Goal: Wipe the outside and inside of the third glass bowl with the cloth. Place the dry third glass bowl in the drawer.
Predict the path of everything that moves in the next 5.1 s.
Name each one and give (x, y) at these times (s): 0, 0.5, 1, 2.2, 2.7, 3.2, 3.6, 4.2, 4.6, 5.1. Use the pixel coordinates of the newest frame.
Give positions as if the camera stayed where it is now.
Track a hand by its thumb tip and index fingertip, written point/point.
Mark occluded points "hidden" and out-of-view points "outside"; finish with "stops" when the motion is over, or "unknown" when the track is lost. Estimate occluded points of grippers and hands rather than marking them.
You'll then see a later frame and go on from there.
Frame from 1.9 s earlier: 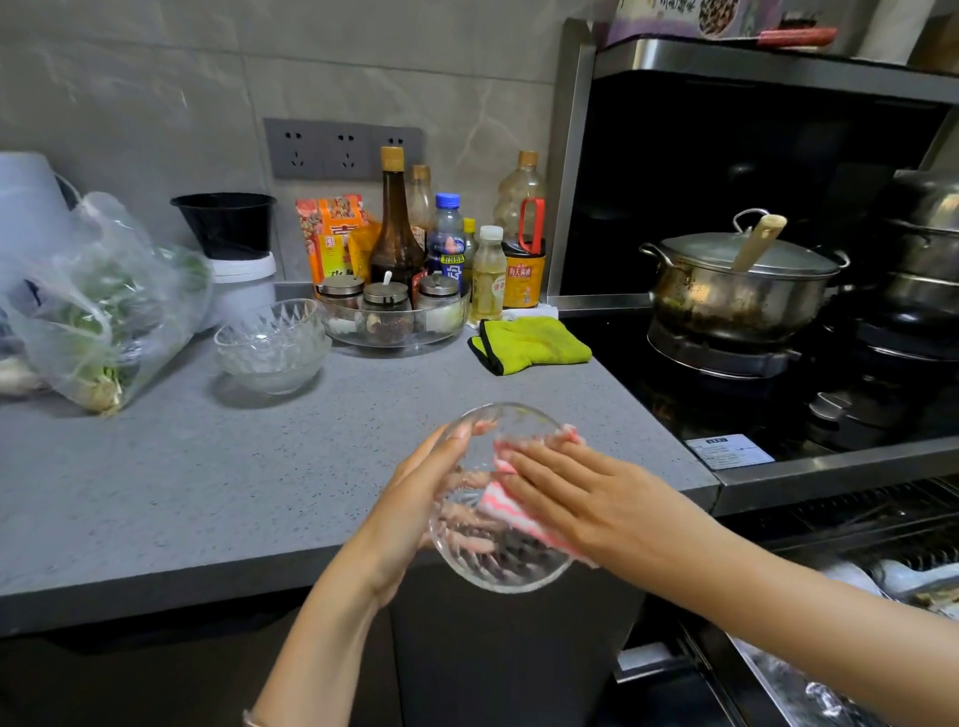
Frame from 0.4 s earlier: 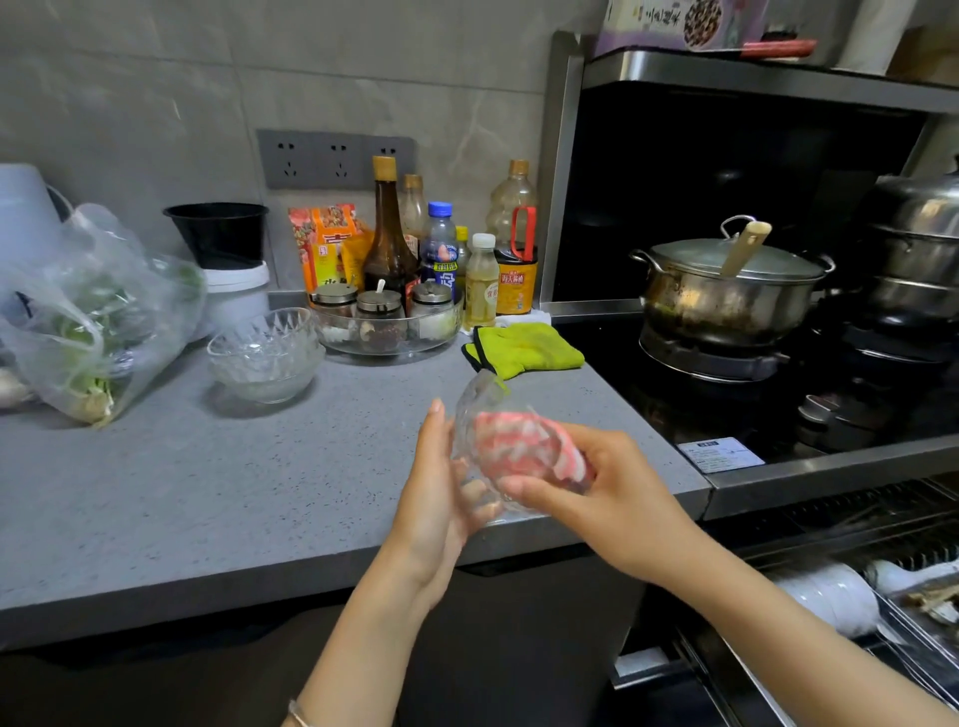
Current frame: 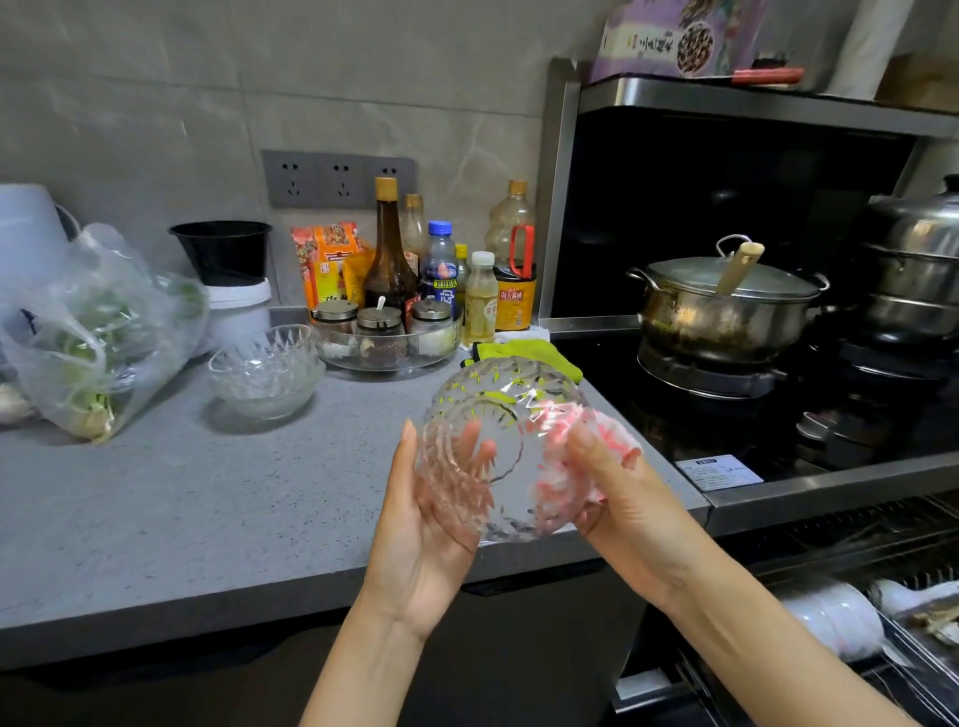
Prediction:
clear cut-glass bowl: (505, 448) (475, 449) (463, 435) (472, 436) (609, 475) (830, 609) (941, 627) (909, 684) (877, 705) (855, 726)
pink and white striped cloth: (581, 457) (591, 440) (502, 460) (622, 434) (644, 468) stops
left hand: (428, 419)/(472, 413) (428, 419)/(452, 405) (421, 405)/(451, 396) (448, 408)/(457, 402) (627, 452)/(586, 451) (831, 564)/(853, 567) (833, 607)/(839, 601) (869, 713)/(835, 663) outside/(818, 703) (858, 722)/(819, 696)
right hand: (578, 447)/(528, 423) (587, 400)/(553, 401) (514, 486)/(496, 414) (619, 446)/(614, 408) (714, 474)/(691, 441) (951, 642)/(856, 597) outside (913, 643)/(892, 636) (872, 653)/(859, 658) (843, 668)/(833, 670)

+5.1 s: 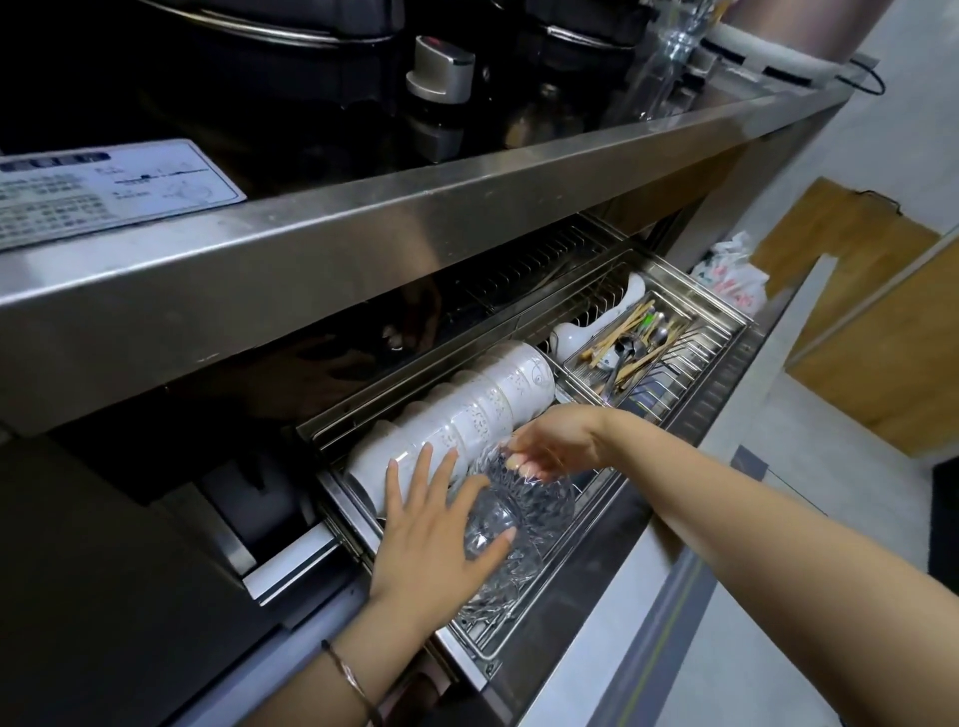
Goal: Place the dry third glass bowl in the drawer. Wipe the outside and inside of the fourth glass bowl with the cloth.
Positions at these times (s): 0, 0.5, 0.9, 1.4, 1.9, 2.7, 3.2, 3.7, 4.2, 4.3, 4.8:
clear cut-glass bowl: (523, 496) (519, 507) (518, 516) (503, 500) (503, 500) (503, 500) hidden hidden hidden hidden hidden
left hand: (514, 527)/(484, 499) (514, 523)/(491, 466) (514, 522)/(493, 459) (516, 521)/(491, 451) (370, 412)/(379, 258) unknown
right hand: (511, 451)/(502, 456) (507, 467)/(507, 476) (507, 475)/(508, 486) (545, 432)/(537, 439) (511, 430)/(495, 343) unknown

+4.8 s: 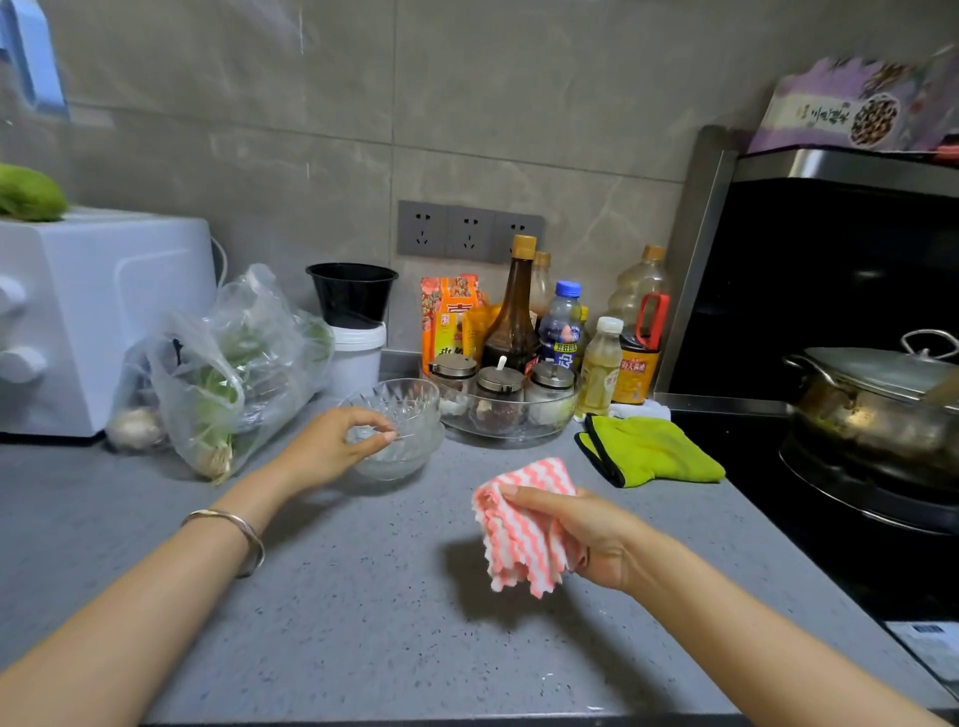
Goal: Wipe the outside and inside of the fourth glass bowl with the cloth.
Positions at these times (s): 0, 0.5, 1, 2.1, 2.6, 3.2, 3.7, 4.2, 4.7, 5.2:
pink and white striped cloth: (527, 525) (551, 527) (705, 476) (751, 589) (819, 611) (765, 606) (739, 605) (806, 630) (782, 620) (757, 586)
clear cut-glass bowl: (393, 420) (400, 397) (594, 455) (860, 703) (831, 704) (836, 711) outside (804, 719) outside (829, 725)
left hand: (395, 438)/(400, 435) (410, 391)/(422, 391) (582, 424)/(581, 452) (783, 582)/(830, 685) (737, 591)/(784, 709) (728, 546)/(783, 698) (775, 592)/outside (732, 559)/(685, 670) (864, 608)/outside (762, 600)/outside
right hand: (499, 501)/(502, 510) (526, 502)/(532, 508) (736, 431)/(694, 449) (888, 582)/(799, 503) (882, 538)/(831, 604) (906, 596)/(796, 554) (908, 616)/(788, 533) (837, 547)/(871, 667) (866, 557)/(939, 707) (862, 565)/(762, 512)

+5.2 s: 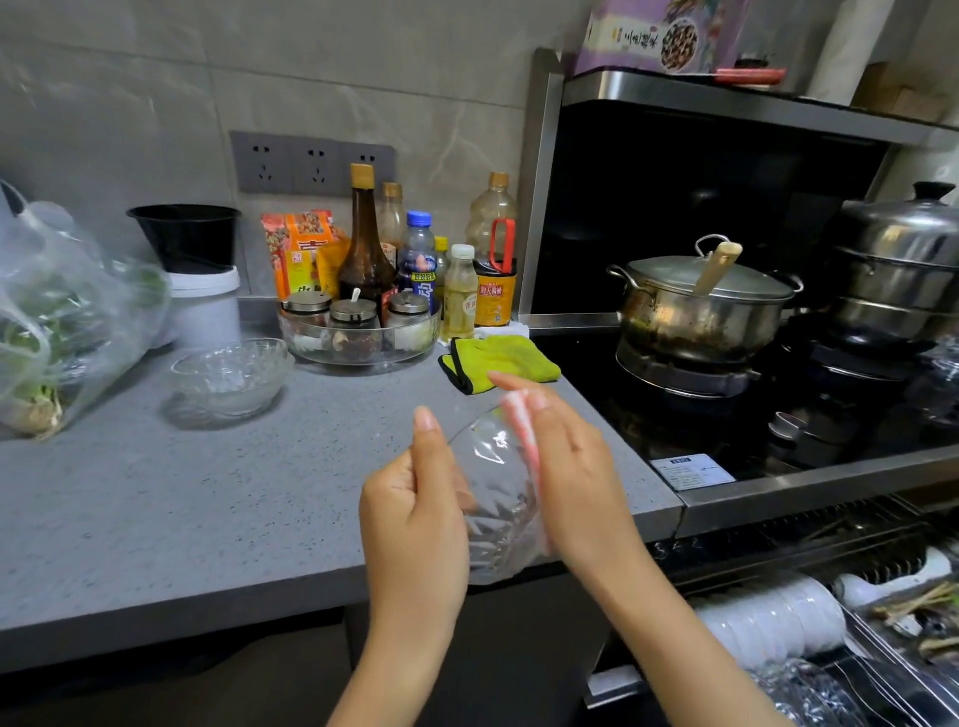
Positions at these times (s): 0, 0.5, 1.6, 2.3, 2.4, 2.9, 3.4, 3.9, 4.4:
pink and white striped cloth: (524, 439) (512, 433) (441, 454) (513, 429) (530, 443) (495, 427) (450, 455) (470, 428) (535, 436)
clear cut-glass bowl: (491, 498) (481, 505) (461, 520) (460, 493) (465, 494) (479, 503) (461, 500) (467, 494) (479, 494)
left hand: (426, 415)/(455, 512) (421, 421)/(430, 524) (432, 402)/(473, 490) (376, 402)/(392, 507) (371, 392)/(388, 504) (458, 369)/(439, 489) (410, 399)/(463, 480) (406, 399)/(433, 493) (390, 397)/(437, 479)
right hand: (526, 389)/(478, 368) (506, 387)/(482, 434) (454, 433)/(436, 379) (489, 378)/(455, 419) (506, 389)/(475, 421) (480, 374)/(550, 450) (472, 416)/(445, 370) (481, 400)/(448, 401) (516, 391)/(541, 474)

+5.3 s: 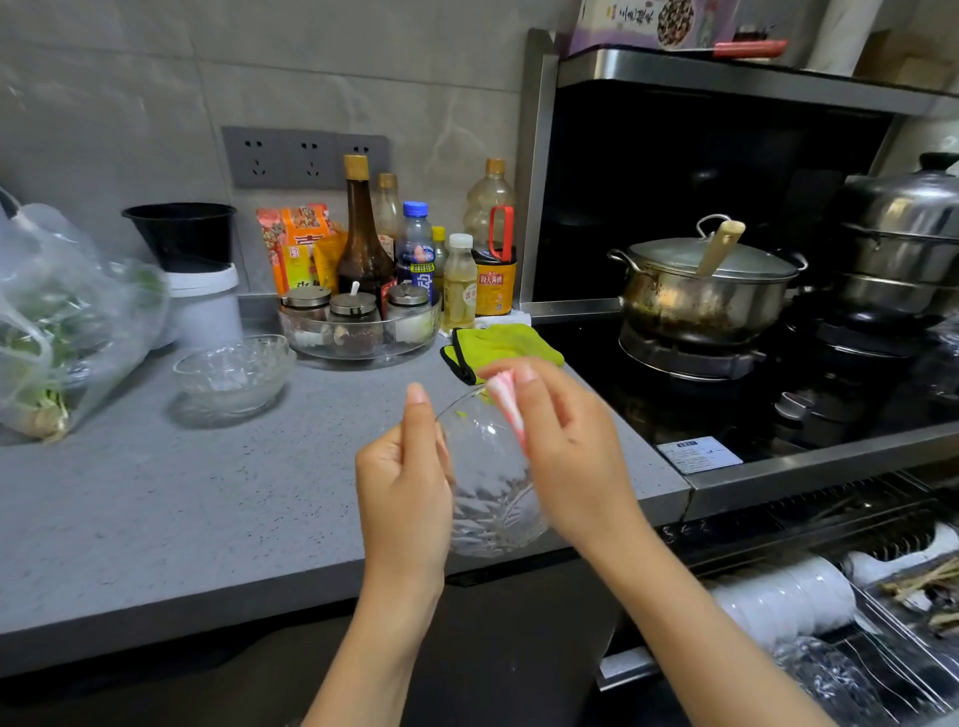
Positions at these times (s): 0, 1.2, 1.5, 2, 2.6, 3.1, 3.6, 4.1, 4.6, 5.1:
pink and white striped cloth: (508, 405) (469, 430) (569, 432) (549, 437) (496, 517) (464, 520) (464, 513) (480, 487) (480, 493) (484, 496)
clear cut-glass bowl: (491, 472) (475, 475) (484, 443) (487, 455) (495, 482) (481, 467) (476, 466) (467, 453) (469, 463) (474, 464)
left hand: (418, 382)/(439, 479) (412, 369)/(448, 451) (378, 355)/(427, 405) (421, 379)/(459, 382) (466, 438)/(481, 405) (425, 431)/(445, 406) (412, 421)/(443, 399) (405, 409)/(436, 395) (415, 418)/(441, 399) (432, 424)/(442, 392)
right hand: (517, 366)/(473, 387) (499, 384)/(464, 339) (559, 363)/(517, 398) (577, 377)/(551, 476) (478, 492)/(457, 478) (462, 557)/(434, 510) (477, 551)/(440, 513) (475, 507)/(455, 483) (502, 527)/(455, 491) (492, 523)/(464, 491)

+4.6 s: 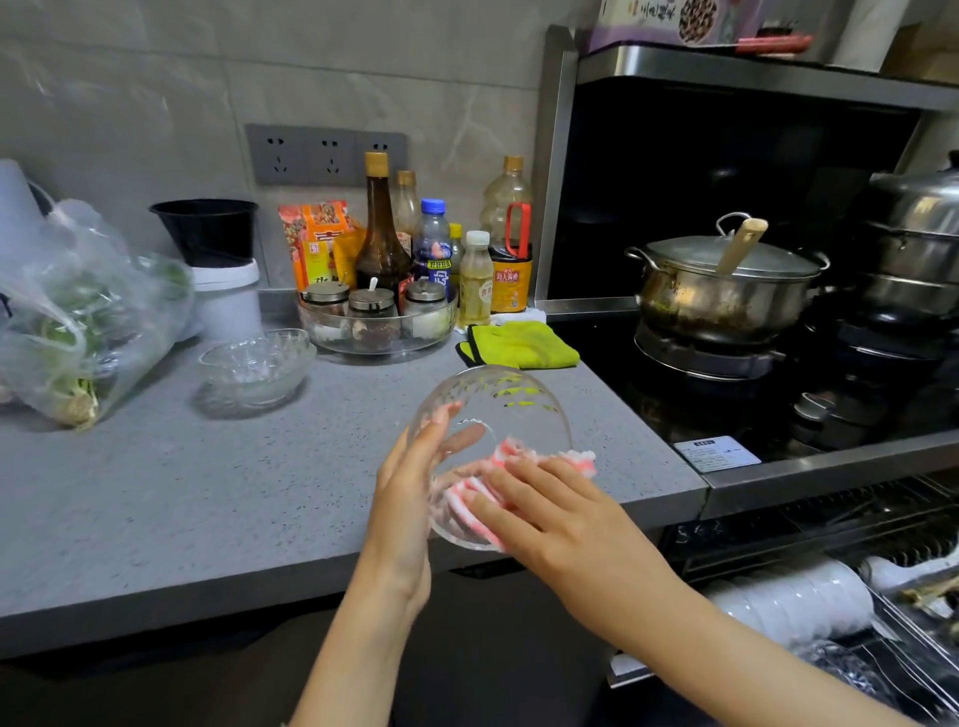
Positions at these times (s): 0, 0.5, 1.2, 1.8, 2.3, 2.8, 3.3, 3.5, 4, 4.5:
pink and white striped cloth: (499, 486) (503, 489) (478, 504) (506, 488) (513, 500) (532, 517) (503, 540) (498, 513) (497, 498) (542, 462)
clear cut-glass bowl: (490, 456) (495, 456) (493, 450) (500, 453) (514, 464) (508, 492) (530, 507) (534, 496) (533, 481) (530, 461)
left hand: (438, 410)/(462, 392) (455, 416)/(463, 385) (471, 424)/(473, 401) (467, 409)/(482, 394) (485, 429)/(495, 401) (466, 434)/(501, 422) (498, 442)/(522, 445) (494, 433)/(521, 428) (489, 432)/(514, 424) (450, 424)/(516, 419)
right hand: (520, 520)/(475, 483) (510, 516)/(483, 484) (465, 531)/(443, 492) (503, 511)/(487, 482) (513, 522)/(500, 491) (546, 556)/(516, 496) (496, 674)/(477, 527) (463, 617)/(478, 460) (476, 562)/(488, 472) (507, 495)/(494, 473)

